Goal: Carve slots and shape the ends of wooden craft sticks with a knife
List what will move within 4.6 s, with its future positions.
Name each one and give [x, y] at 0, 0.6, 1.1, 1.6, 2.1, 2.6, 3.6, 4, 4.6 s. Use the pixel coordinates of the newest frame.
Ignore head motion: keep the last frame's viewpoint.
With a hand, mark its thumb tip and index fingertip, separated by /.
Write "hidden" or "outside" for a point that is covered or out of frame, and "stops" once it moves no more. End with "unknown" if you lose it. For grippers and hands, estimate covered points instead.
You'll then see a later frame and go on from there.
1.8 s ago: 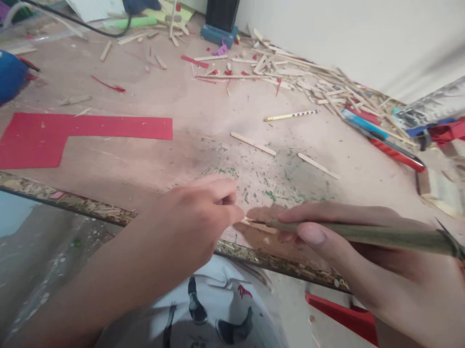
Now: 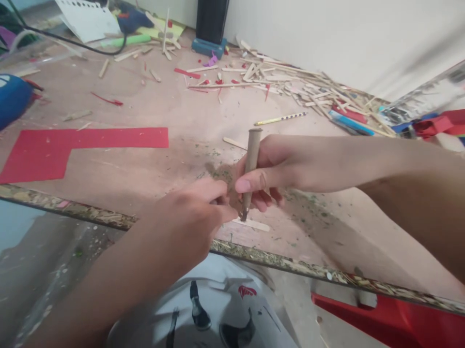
carving knife with olive wooden handle: [251, 169] [240, 176] [259, 169] [334, 187] [337, 243] [331, 239] [333, 249] stops
slotted wooden craft stick: [246, 222] [246, 224] [246, 223] [246, 213] [251, 213] [251, 207] stops
left hand: [209, 210]/[238, 224] [209, 213]/[228, 236] [208, 214]/[225, 235] [216, 216]/[231, 231] [252, 249]/[260, 236] [257, 261]/[255, 238] [254, 252]/[251, 244] [251, 252]/[248, 246] [251, 257]/[244, 249]
right hand: [222, 198]/[251, 215] [209, 188]/[252, 213] [226, 198]/[256, 211] [287, 206]/[275, 208] [273, 245]/[262, 206] [284, 238]/[271, 210] [301, 241]/[271, 222] [298, 253]/[273, 218] [298, 253]/[271, 216]

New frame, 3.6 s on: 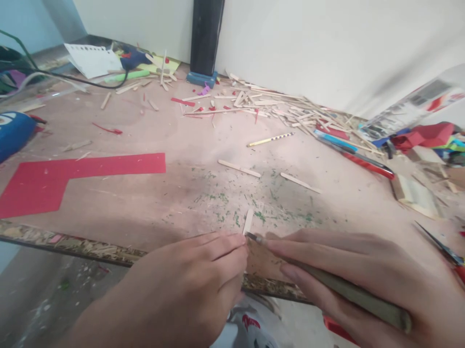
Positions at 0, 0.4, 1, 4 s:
carving knife with olive wooden handle: [327, 278] [332, 279] [330, 276] [317, 301]
left hand: [252, 282]/[250, 270] [250, 280]/[247, 273] [249, 286]/[243, 276] [238, 288]/[246, 272]
right hand: [296, 269]/[266, 251] [296, 279]/[268, 243] [297, 279]/[266, 242] [293, 276]/[271, 256]

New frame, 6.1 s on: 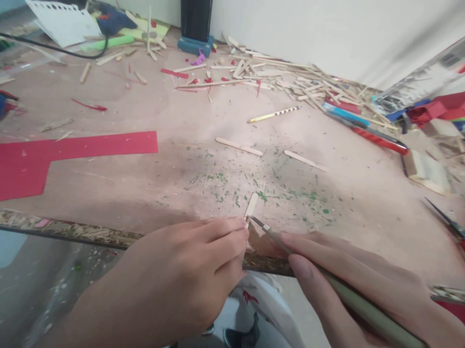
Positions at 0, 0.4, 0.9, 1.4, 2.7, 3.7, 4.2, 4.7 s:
carving knife with olive wooden handle: [334, 283] [341, 258] [327, 257] [300, 247] [292, 251] stops
slotted wooden craft stick: [250, 211] [237, 206] [252, 227] [243, 222] stops
left hand: [239, 265]/[249, 251] [249, 258]/[257, 242] [229, 243]/[238, 231] [241, 261]/[237, 230] [232, 254]/[234, 235] [235, 259]/[235, 232] stops
right hand: [299, 252]/[281, 239] [303, 241]/[304, 237] [293, 267]/[287, 233] [290, 243]/[273, 236] [283, 245]/[267, 232] [284, 241]/[265, 228] [284, 242]/[269, 233] [298, 240]/[276, 232]

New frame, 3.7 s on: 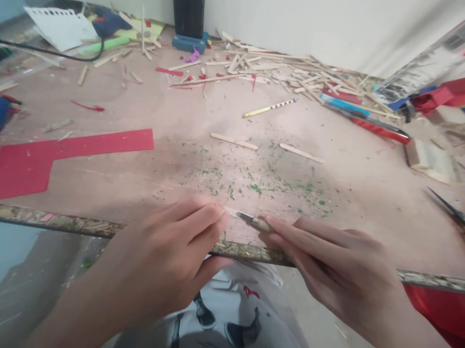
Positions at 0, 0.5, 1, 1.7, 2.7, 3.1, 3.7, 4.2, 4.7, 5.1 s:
right hand: [278, 231]/[259, 219] [278, 233]/[262, 223] [291, 230]/[270, 223] [279, 229]/[261, 220] [276, 231]/[258, 219] [274, 235]/[258, 223] [276, 236]/[260, 224] [272, 230]/[256, 220] [277, 232]/[260, 219] [270, 233]/[254, 220]

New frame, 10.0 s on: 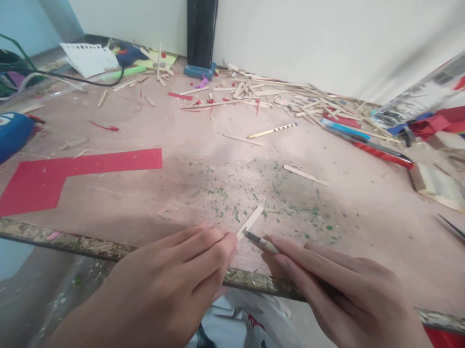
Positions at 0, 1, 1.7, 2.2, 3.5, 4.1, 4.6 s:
carving knife with olive wooden handle: [292, 260] [292, 265] [290, 264] [285, 263] [300, 258] [285, 251] [295, 253]
left hand: [227, 276]/[238, 255] [230, 276]/[237, 256] [231, 276]/[236, 259] [229, 278]/[237, 257] [241, 285]/[244, 253] [246, 282]/[242, 254] [242, 281]/[242, 252]
right hand: [264, 277]/[259, 237] [279, 257]/[260, 243] [281, 257]/[262, 241] [275, 259]/[257, 241] [283, 248]/[264, 240] [278, 249]/[263, 232] [286, 247]/[268, 235]

